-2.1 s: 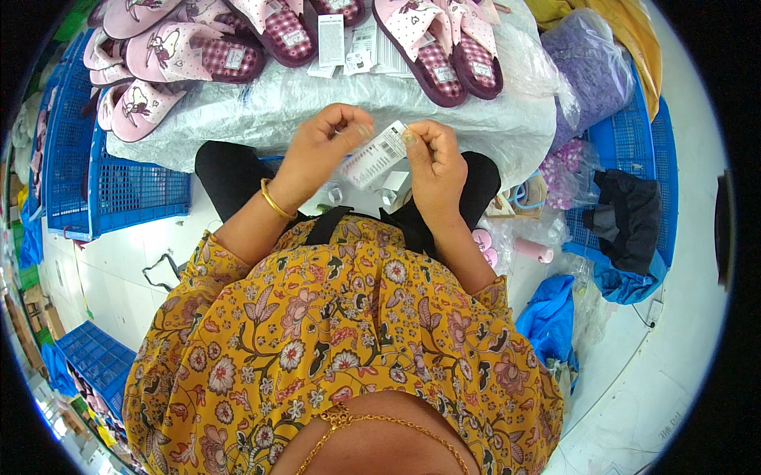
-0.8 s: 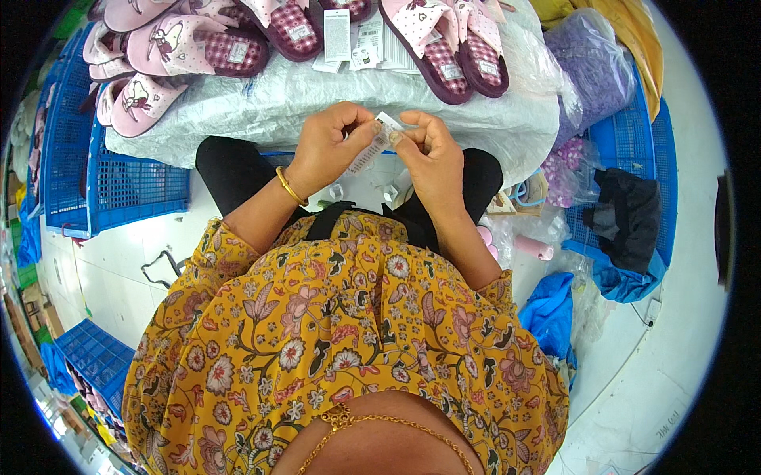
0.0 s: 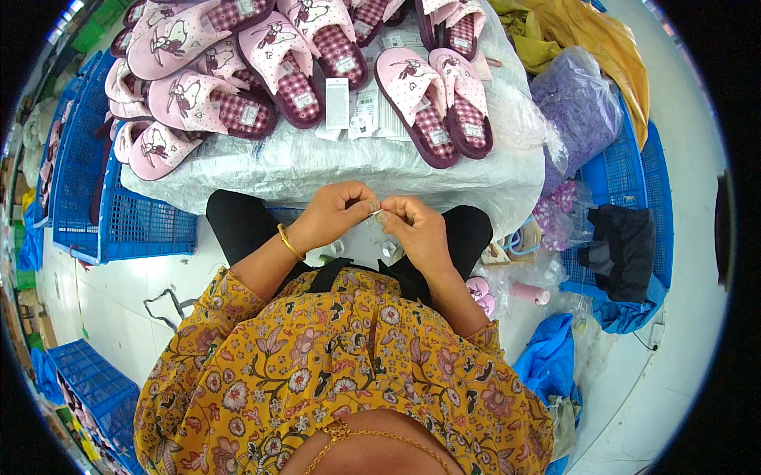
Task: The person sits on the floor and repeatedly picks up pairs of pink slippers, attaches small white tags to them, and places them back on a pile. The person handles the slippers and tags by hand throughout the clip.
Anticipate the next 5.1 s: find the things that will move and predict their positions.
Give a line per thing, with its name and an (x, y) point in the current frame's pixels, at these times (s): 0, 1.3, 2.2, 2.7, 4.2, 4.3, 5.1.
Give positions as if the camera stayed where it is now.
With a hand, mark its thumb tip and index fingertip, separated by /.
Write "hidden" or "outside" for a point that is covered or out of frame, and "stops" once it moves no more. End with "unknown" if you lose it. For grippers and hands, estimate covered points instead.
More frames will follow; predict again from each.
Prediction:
bunch of paper hang tags on a plastic loop: (376, 216) (370, 211) (366, 202) (368, 205) (369, 201) (374, 201) (365, 197)
long white paper tag: (337, 103) (340, 114) (367, 172) (378, 172) hidden hidden hidden
left hand: (371, 205)/(370, 208) (342, 98)/(331, 98) (368, 168)/(361, 161) (370, 172)/(365, 166) (367, 156)/(364, 136) (361, 143)/(360, 120) (347, 122)/(343, 114)
right hand: (381, 216)/(382, 209) (394, 200)/(398, 191) (383, 184)/(395, 158) (385, 186)/(397, 161) (393, 191)/(394, 180) (394, 190)/(394, 180) (385, 192)/(386, 186)

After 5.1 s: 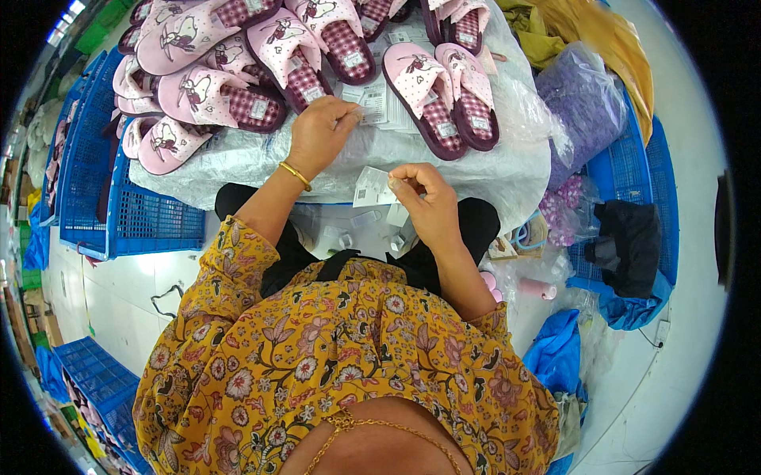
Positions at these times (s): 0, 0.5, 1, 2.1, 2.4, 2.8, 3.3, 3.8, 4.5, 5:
bunch of paper hang tags on a plastic loop: (375, 189) (372, 189) (393, 205) (412, 190) (424, 199) (475, 236) (476, 221) hidden hidden hidden
small white paper tag: hidden (370, 139) (381, 172) hidden hidden hidden hidden hidden hidden hidden
pair of pink slippers with purple soles: (442, 96) (442, 96) (442, 96) (442, 96) (442, 96) (444, 99) (443, 95) (397, 122) (390, 166) (389, 170)
left hand: (356, 116)/(352, 108) (361, 132)/(365, 138) (379, 157)/(382, 165) (396, 143)/(399, 135) (420, 107)/(428, 98) (444, 89)/(463, 85) (434, 70)/(452, 68) (402, 105)/(403, 80) (378, 145)/(374, 124) (373, 150)/(371, 131)
right hand: (394, 183)/(395, 177) (391, 167)/(402, 145) (392, 179)/(398, 154) (427, 183)/(429, 176) (447, 211)/(449, 204) (494, 211)/(497, 203) (487, 192)/(488, 184) (482, 203)/(486, 197) (477, 206)/(475, 187) (475, 206)/(472, 187)

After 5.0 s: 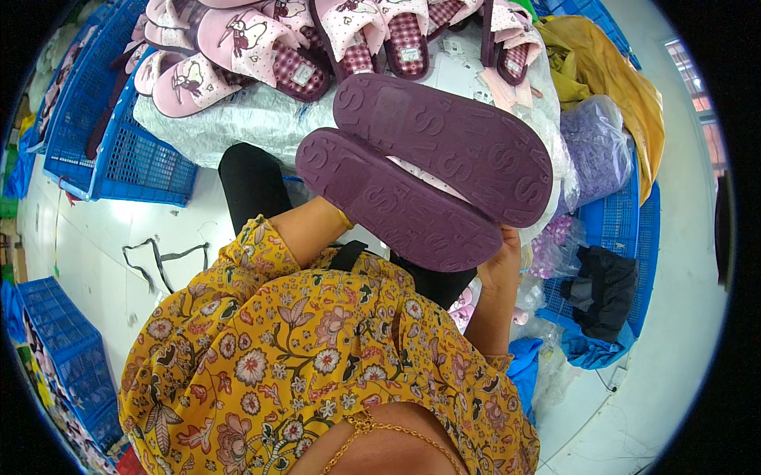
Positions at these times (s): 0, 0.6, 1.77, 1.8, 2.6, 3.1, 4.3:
bunch of paper hang tags on a plastic loop: hidden hidden (438, 219) (439, 217) (463, 210) (452, 206) (446, 205)
pair of pink slippers with purple soles: (424, 172) (427, 173) (473, 119) (472, 114) (456, 121) (449, 117) (446, 119)
left hand: (424, 150)/(426, 131) (426, 151)/(429, 135) (479, 80)/(485, 85) (480, 85)/(487, 86) (468, 114)/(477, 109) (467, 110)/(471, 109) (465, 111)/(468, 110)
right hand: (489, 225)/(490, 206) (489, 225)/(489, 207) (484, 227)/(485, 223) (481, 229)/(483, 225) (498, 136)/(496, 130) (472, 132)/(480, 128) (472, 124)/(481, 121)

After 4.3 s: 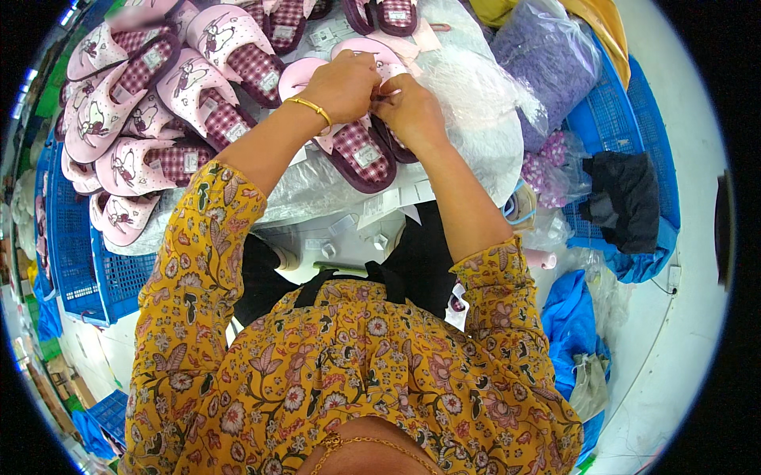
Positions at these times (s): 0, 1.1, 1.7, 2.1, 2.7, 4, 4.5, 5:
bunch of paper hang tags on a plastic loop: (392, 202) (391, 198) (390, 198) (389, 199) (388, 193) (423, 134) (419, 125) (411, 115)
left hand: (363, 95)/(368, 91) (341, 118)/(351, 108) (343, 118)/(355, 108) (352, 117)/(357, 109) (351, 105)/(354, 93) (367, 104)/(367, 105) (373, 117)/(381, 114) (380, 126)/(386, 120)
right hand: (378, 105)/(388, 94) (374, 124)/(377, 106) (378, 121)/(380, 102) (372, 109)/(378, 96) (399, 170)/(409, 148) (427, 127)/(431, 116) (416, 125)/(415, 115) (402, 133)/(412, 114)

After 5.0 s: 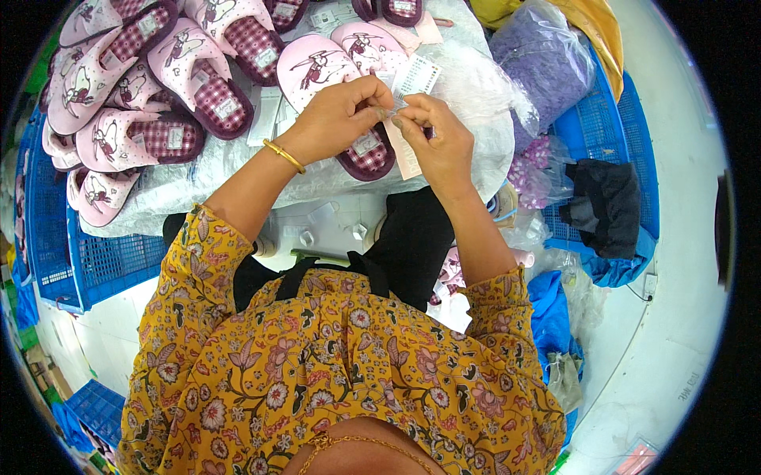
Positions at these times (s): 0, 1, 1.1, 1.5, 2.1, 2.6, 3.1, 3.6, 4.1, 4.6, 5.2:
bunch of paper hang tags on a plastic loop: (410, 104) (407, 107) (407, 107) (408, 105) (410, 95) (410, 166) (425, 170) hidden hidden hidden hidden
left hand: (377, 113)/(383, 108) (377, 120)/(381, 116) (377, 120)/(381, 116) (377, 120)/(383, 116) (379, 121)/(380, 114) (290, 99)/(289, 92) (279, 118)/(278, 113) (287, 121)/(288, 112) unknown
right hand: (398, 122)/(411, 104) (395, 126)/(405, 107) (395, 126)/(405, 107) (397, 124)/(402, 108) (395, 121)/(401, 108) (375, 102)/(386, 72) (379, 82)/(379, 53) unknown

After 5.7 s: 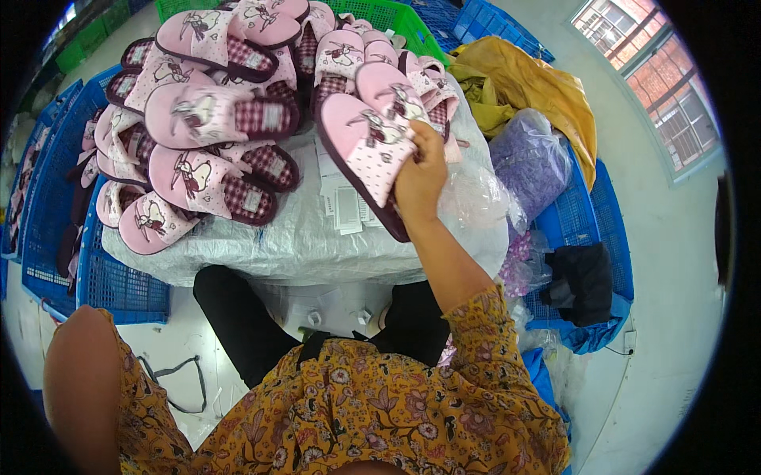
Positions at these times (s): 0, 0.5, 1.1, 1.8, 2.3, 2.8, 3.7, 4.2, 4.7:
pair of pink slippers with purple soles: (378, 142) (386, 190) (393, 189) stops
stack of pale pink paper tags: hidden hidden hidden (453, 146) (454, 147) (460, 159) (454, 179) (469, 195) (467, 197)
right hand: (401, 149)/(409, 125) (389, 185)/(401, 161) (435, 164)/(440, 156) (431, 163)/(433, 165) (434, 157)/(437, 160) (450, 161)/(452, 153) (453, 237)/(454, 228) (444, 239)/(446, 237) (424, 290)/(429, 285)

